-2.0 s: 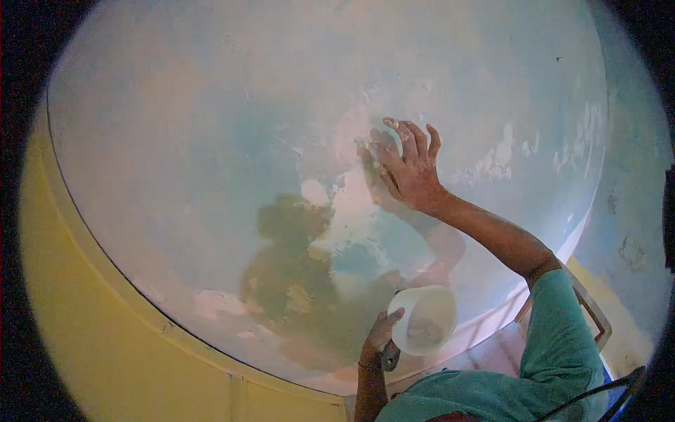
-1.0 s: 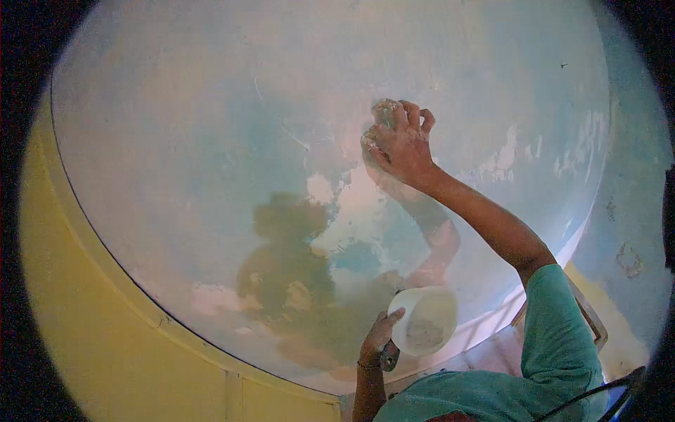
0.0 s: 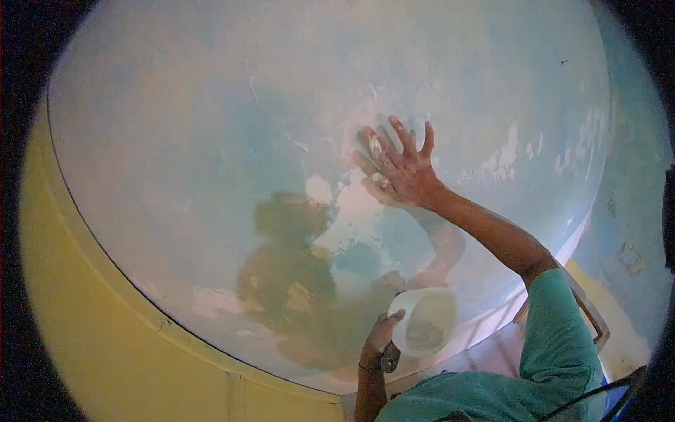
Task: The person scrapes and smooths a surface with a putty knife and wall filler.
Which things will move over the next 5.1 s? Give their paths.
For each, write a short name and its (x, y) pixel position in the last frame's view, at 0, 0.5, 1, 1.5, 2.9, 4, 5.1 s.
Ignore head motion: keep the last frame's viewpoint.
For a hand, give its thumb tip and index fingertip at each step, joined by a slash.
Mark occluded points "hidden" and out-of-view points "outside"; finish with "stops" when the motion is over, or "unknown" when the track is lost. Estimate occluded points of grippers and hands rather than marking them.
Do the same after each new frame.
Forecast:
right hand: (374, 176)/(363, 149) (357, 189)/(348, 152) (370, 187)/(379, 136) (371, 193)/(373, 142) (380, 177)/(387, 124) (370, 201)/(363, 157) (378, 181)/(384, 124)

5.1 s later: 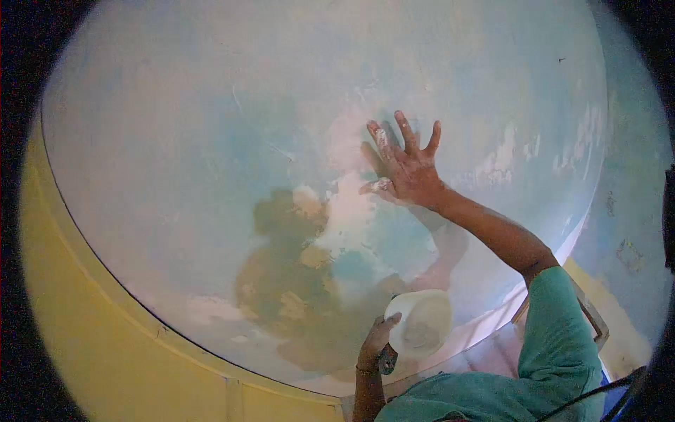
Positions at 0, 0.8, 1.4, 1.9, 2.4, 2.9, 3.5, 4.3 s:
white plastic bowl: (418, 324) (416, 323) (424, 315) (418, 316) (411, 308) (394, 291) (388, 297) (379, 299)
metal putty knife: (387, 359) (388, 358) (397, 349) (389, 350) (379, 348) (371, 252) (361, 345) (355, 346)
left hand: (399, 312)/(405, 316) (400, 315)/(401, 315) (409, 306)/(408, 307) (399, 306)/(405, 310) (390, 299)/(390, 296) (368, 274)/(364, 283) (358, 288)/(368, 288) (351, 291)/(363, 297)
right hand: (367, 188)/(372, 132) (339, 200)/(354, 159) (360, 210)/(360, 163) (356, 190)/(355, 147) (372, 195)/(358, 150) (389, 195)/(374, 184) (326, 140)/(304, 133) (295, 144)/(271, 114)

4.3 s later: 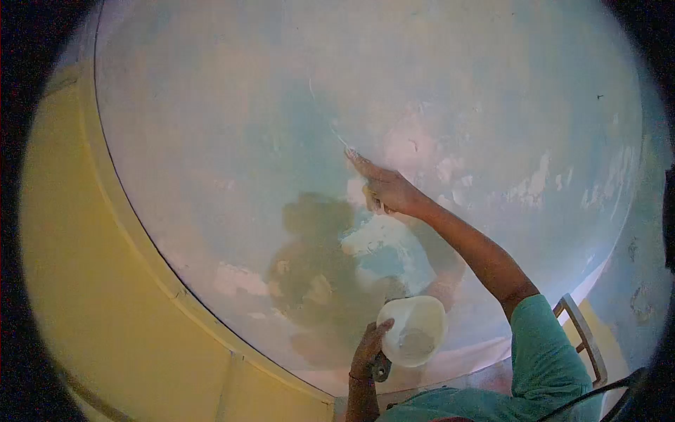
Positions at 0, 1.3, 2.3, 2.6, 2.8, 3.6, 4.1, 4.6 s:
white plastic bowl: (411, 330) (397, 323) (394, 338) (392, 324) (389, 326) (395, 338) (398, 341) (400, 347)
metal putty knife: (381, 365) hidden (367, 374) (368, 358) (365, 359) (367, 368) (370, 373) (371, 378)
left hand: (389, 320)/(398, 325) (386, 317)/(386, 315) (374, 330)/(374, 329) (371, 317)/(377, 320) (370, 318)/(377, 320) (375, 328)/(382, 332) (376, 331)/(384, 333) (374, 334)/(382, 333)
right hand: (369, 188)/(350, 154) (363, 199)/(352, 167) (329, 151)/(344, 79) (336, 153)/(359, 82) (347, 145)/(348, 88) (374, 185)/(352, 169) (363, 185)/(345, 166) (430, 282)/(431, 265)

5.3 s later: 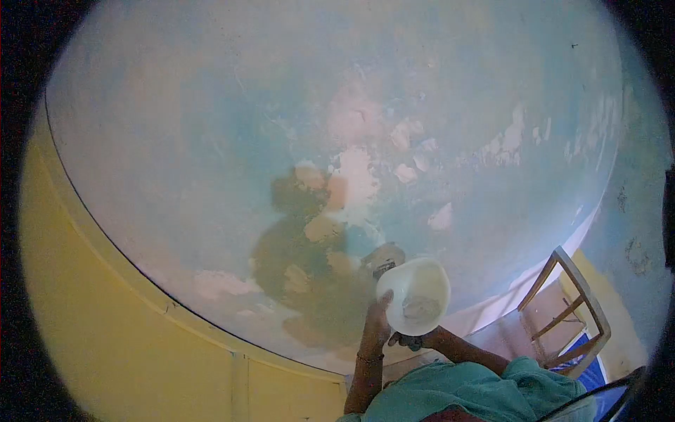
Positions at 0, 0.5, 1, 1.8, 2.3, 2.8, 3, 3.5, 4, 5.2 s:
white plastic bowl: (413, 296) (393, 309) (389, 313) (386, 313) (381, 310) (396, 292) (391, 284) (395, 293) (365, 274) (374, 257)
metal putty knife: (406, 340) (427, 231) (385, 135) (374, 175) (376, 158) (347, 127) (362, 130) (366, 121) (374, 138) (326, 79)
left hand: (395, 300)/(394, 292) (363, 323)/(360, 308) (380, 325)/(369, 308) (372, 320)/(365, 307) (366, 331)/(355, 310) (356, 293)/(372, 286) (353, 285)/(370, 275) (355, 295)/(376, 288) (322, 271)/(350, 269) (336, 253)/(359, 253)
right hand: (394, 314)/(388, 303) (429, 265)/(431, 237) (378, 176)/(391, 138) (370, 219)/(383, 176) (390, 186)/(384, 158) (378, 167)/(363, 131) (394, 168)/(375, 133) (398, 159)/(381, 126) (396, 164)/(380, 137) (335, 114)/(340, 97)

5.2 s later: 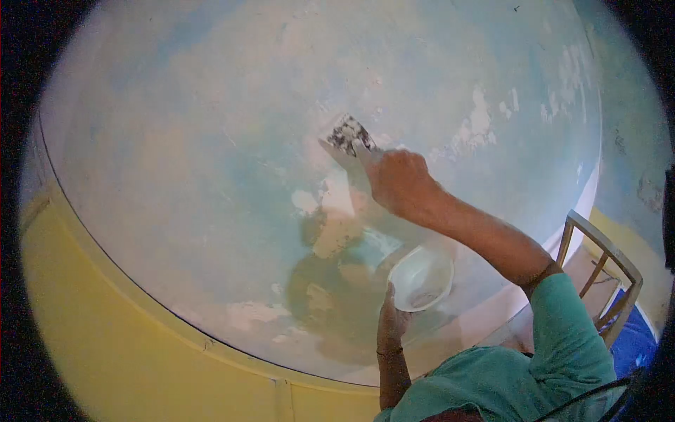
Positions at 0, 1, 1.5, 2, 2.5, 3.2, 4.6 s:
white plastic bowl: (420, 277) (422, 273) (420, 254) (407, 262) (412, 303) (432, 299) (434, 302)
metal putty knife: (361, 149) (346, 121) (342, 118) (397, 142) (401, 141) (406, 150) (381, 182)
left hand: (389, 283)/(405, 277) (391, 277)/(410, 272) (385, 251)/(406, 246) (369, 272)/(391, 263) (370, 322)/(390, 306) (395, 314)/(412, 301) (400, 317)/(413, 305)
right hand: (377, 180)/(376, 163) (360, 139)/(352, 114) (350, 146)/(354, 138) (405, 143)/(406, 152) (404, 135)/(408, 152) (410, 148)/(416, 162) (385, 181)/(391, 194)

